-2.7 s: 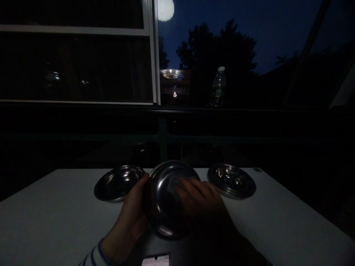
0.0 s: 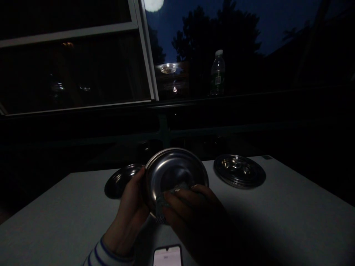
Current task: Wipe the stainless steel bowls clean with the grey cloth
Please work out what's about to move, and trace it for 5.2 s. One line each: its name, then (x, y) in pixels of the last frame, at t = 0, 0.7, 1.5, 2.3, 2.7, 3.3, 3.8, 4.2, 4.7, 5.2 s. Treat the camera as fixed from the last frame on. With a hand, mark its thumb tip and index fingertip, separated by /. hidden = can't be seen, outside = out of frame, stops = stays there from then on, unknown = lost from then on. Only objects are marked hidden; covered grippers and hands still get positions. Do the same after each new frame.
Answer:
stainless steel bowl: (175, 185) (165, 179) (164, 179) (168, 182) (172, 189) (180, 197) (181, 201) (184, 202) (181, 199) (183, 205)
grey cloth: (166, 204) (169, 200) (175, 192) (174, 191) (183, 184) (171, 194) (182, 174) (188, 168) (191, 166) (191, 169)
left hand: (146, 171)/(151, 169) (139, 170)/(146, 167) (138, 170)/(144, 167) (142, 171)/(148, 169) (147, 172)/(152, 172) (156, 174)/(162, 176) (159, 175)/(165, 177) (164, 177)/(170, 178) (163, 175)/(169, 179) (158, 174)/(167, 195)
right hand: (178, 216)/(164, 206) (176, 216)/(165, 208) (183, 203)/(174, 201) (188, 201)/(177, 194) (188, 194)/(180, 187) (179, 200)/(170, 189) (178, 198)/(171, 180) (191, 185)/(184, 166) (197, 180)/(189, 163) (196, 182)/(184, 172)

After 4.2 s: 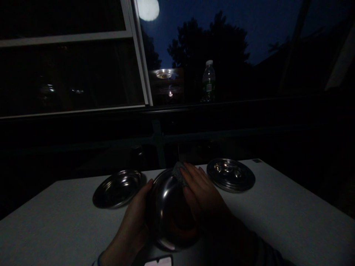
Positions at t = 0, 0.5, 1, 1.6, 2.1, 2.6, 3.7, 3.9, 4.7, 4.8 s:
stainless steel bowl: (176, 208) (174, 205) (175, 211) (175, 206) (175, 213) (172, 195) (166, 190) (169, 191) (178, 211) (178, 218)
grey cloth: (180, 174) (184, 171) (184, 174) (159, 207) (181, 174) (196, 164) (162, 215) (162, 211) (186, 170) (176, 178)
left hand: (157, 183)/(163, 184) (156, 181)/(162, 185) (150, 180)/(159, 202) (148, 179)/(152, 192) (155, 182)/(162, 199) (144, 181)/(147, 178) (144, 182)/(148, 177) (147, 181)/(153, 177) (162, 191)/(169, 197) (159, 190)/(169, 201)
right hand: (183, 191)/(177, 172) (189, 185)/(182, 168) (188, 188)/(176, 177) (158, 234)/(149, 226) (188, 186)/(176, 176) (204, 174)/(193, 160) (169, 238)/(154, 230) (170, 230)/(156, 221) (195, 181)/(183, 172) (183, 194)/(172, 185)

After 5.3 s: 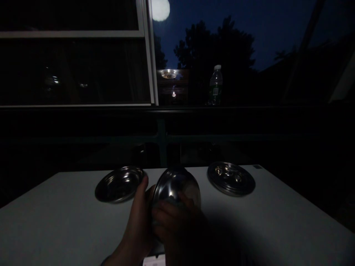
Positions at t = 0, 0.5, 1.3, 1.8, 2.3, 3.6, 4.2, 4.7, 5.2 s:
stainless steel bowl: (176, 205) (177, 209) (172, 192) (169, 186) (178, 204) (180, 208) (173, 195) (170, 193) (180, 204)
grey cloth: (163, 208) (189, 173) (159, 210) (190, 185) (161, 195) (164, 204) (197, 164) (166, 199) (163, 194)
left hand: (152, 181)/(157, 183) (159, 181)/(165, 186) (151, 181)/(156, 178) (147, 178)/(152, 173) (157, 185)/(161, 186) (158, 181)/(163, 195) (148, 178)/(153, 179) (147, 182)/(150, 177) (159, 188)/(166, 191)
right hand: (156, 237)/(151, 232) (197, 180)/(184, 171) (157, 233)/(149, 215) (186, 207)/(180, 187) (168, 213)/(157, 195) (162, 226)/(155, 219) (204, 176)/(194, 163) (169, 221)/(158, 208) (163, 215)/(156, 199)

